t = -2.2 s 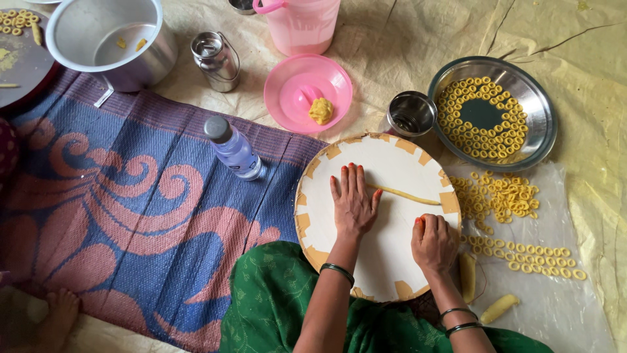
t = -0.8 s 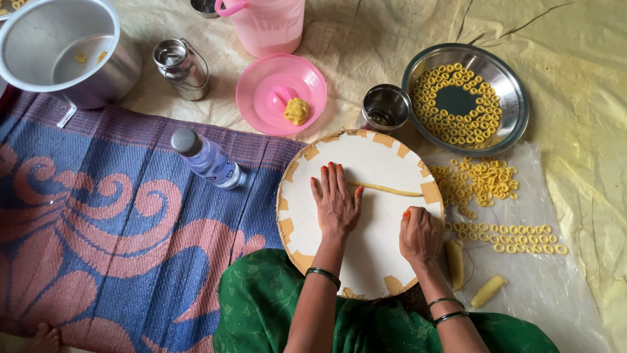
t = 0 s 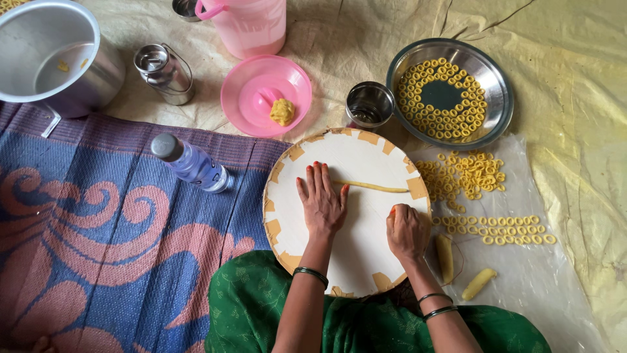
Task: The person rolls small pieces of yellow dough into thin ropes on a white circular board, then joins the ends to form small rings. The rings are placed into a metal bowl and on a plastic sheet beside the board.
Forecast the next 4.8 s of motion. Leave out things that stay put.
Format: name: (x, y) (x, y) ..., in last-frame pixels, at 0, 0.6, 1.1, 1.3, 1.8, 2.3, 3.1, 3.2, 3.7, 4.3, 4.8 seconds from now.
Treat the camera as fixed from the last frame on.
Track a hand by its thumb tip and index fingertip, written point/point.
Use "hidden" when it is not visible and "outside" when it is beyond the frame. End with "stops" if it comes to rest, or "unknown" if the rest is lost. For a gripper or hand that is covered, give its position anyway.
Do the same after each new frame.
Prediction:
thin yellow dough rope: (363, 185) (365, 184) (365, 186) (365, 186) (364, 186) (365, 187) (359, 206) (360, 215) (376, 186) (367, 225) (373, 189)
left hand: (345, 185)/(321, 165) (346, 186)/(322, 165) (347, 186)/(320, 165) (347, 188)/(320, 167) (350, 188)/(321, 167) (349, 188)/(322, 167) (336, 185)/(317, 166) (328, 181)/(317, 165) (289, 171)/(303, 155) (285, 168)/(300, 154) (284, 168)/(301, 154)
right hand: (393, 212)/(395, 212) (392, 215)/(396, 216) (404, 208)/(400, 210) (420, 174)/(414, 178) (421, 149)/(424, 152) (419, 153)/(421, 152) (373, 200)/(382, 175) (373, 213)/(383, 186) (383, 151)/(400, 130) (372, 225)/(392, 200) (375, 152)/(396, 131)

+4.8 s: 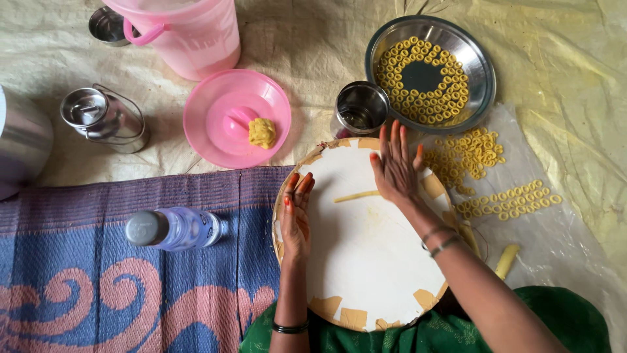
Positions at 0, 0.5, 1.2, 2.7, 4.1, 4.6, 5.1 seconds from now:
thin yellow dough rope: (377, 193) (384, 223) (379, 225) (373, 199) (382, 235) (373, 191) (382, 229)
left hand: (287, 199)/(295, 175) (287, 196)/(295, 173) (285, 194)/(294, 172) (279, 192)/(292, 172) stops
right hand: (372, 154)/(386, 127) (365, 224)/(368, 189) (356, 226)/(360, 192) (336, 155)/(344, 122) (364, 244)/(364, 206) (345, 154)/(353, 123) (361, 232)/(362, 197)

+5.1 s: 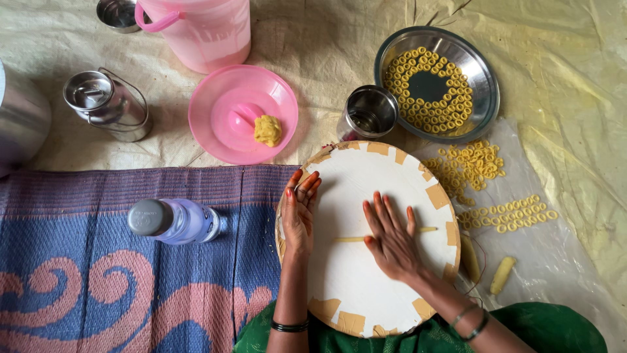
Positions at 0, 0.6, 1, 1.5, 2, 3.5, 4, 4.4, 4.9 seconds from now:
thin yellow dough rope: (387, 235) (384, 212) (385, 232) (385, 225) (386, 212) (391, 235) (386, 214) (391, 241) (386, 219)
left hand: (286, 189)/(300, 171) (285, 190)/(299, 171) (285, 187)/(298, 170) (270, 187)/(294, 164) (215, 215)/(271, 224) (253, 196)/(288, 211) (251, 196)/(285, 211) (250, 195)/(284, 210) (246, 196)/(281, 212)
right hand: (366, 238)/(369, 202) (357, 189)/(364, 157) (370, 216)/(376, 182) (368, 203)/(376, 171) (374, 173)/(382, 144) (402, 230)/(405, 197) (364, 176)/(370, 146) (367, 237)/(367, 199) (345, 192)/(349, 160)

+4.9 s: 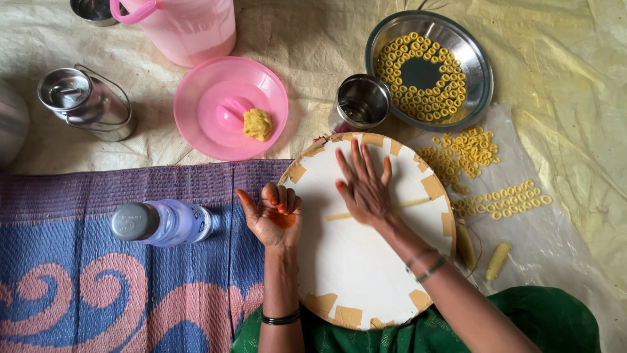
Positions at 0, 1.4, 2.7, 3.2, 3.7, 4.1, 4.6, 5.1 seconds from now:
thin yellow dough rope: (378, 209) (379, 229) (386, 195) (389, 231) (384, 201) (385, 225) (380, 196) (381, 219)
left hand: (234, 191)/(271, 206) (241, 191)/(279, 188) stops
right hand: (336, 182)/(340, 150) (364, 234)/(359, 197) (391, 149)/(398, 119) (396, 221)/(394, 184) (382, 164)/(386, 134) (387, 209)/(386, 177) (338, 182)/(337, 147) (338, 229)/(341, 190)

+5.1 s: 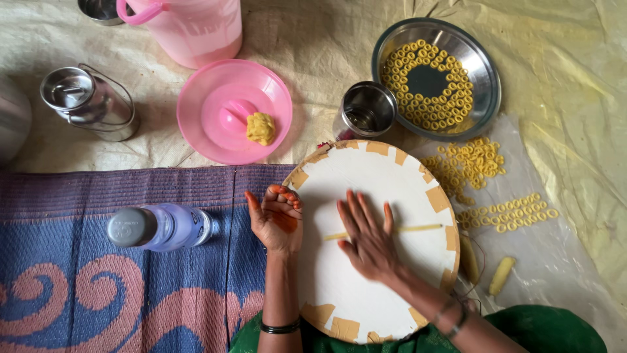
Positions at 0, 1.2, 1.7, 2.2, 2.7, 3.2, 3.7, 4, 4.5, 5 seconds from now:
thin yellow dough rope: (383, 231) (370, 198) (377, 242) (369, 198) (367, 196) (366, 196) (367, 193) (367, 191) (369, 192) (345, 197)
left hand: (243, 195)/(279, 194) (241, 193)/(275, 192) (240, 192)/(276, 191) (237, 194)/(274, 192) (264, 191)/(292, 189) (352, 210)/(345, 185) (344, 203)/(343, 190) (341, 203)/(341, 193) (342, 202)/(342, 195) (342, 202)/(338, 188)
right hand: (339, 240)/(343, 201) (310, 169)/(318, 135) (320, 287)/(320, 241) (305, 174)/(306, 141) (390, 201)/(388, 179) (375, 200)/(373, 190) (371, 197)/(373, 187) (372, 194)/(375, 185) (377, 190)/(379, 182) (412, 176)/(408, 172)

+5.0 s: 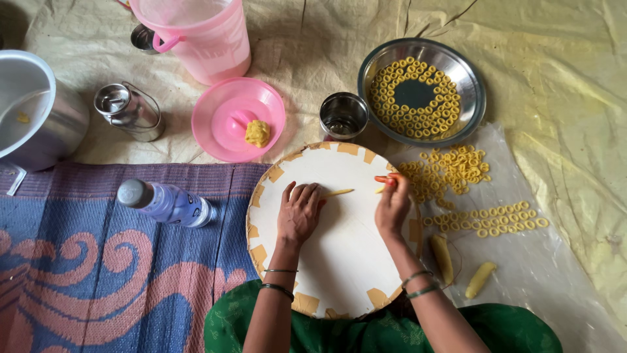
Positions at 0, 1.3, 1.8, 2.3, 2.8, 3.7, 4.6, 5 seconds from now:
thin yellow dough rope: (325, 195) (314, 192) (313, 191) (316, 189) (316, 189) (312, 190) (313, 201) (311, 191)
short yellow dough strand: (384, 189) (466, 193) stops
left hand: (322, 200)/(319, 187) (316, 198)/(311, 184) (313, 197)/(308, 183) (317, 195)/(312, 183) (315, 195)/(312, 182) (313, 196)/(309, 169) (337, 212)/(316, 178) (337, 193)/(313, 161)
right hand: (390, 178)/(388, 175) (488, 187)/(492, 188) (422, 200)/(419, 197) (358, 231)/(353, 230) (354, 225)/(349, 221) (354, 227)/(350, 223) (363, 222)/(356, 220) (363, 219)/(356, 217)

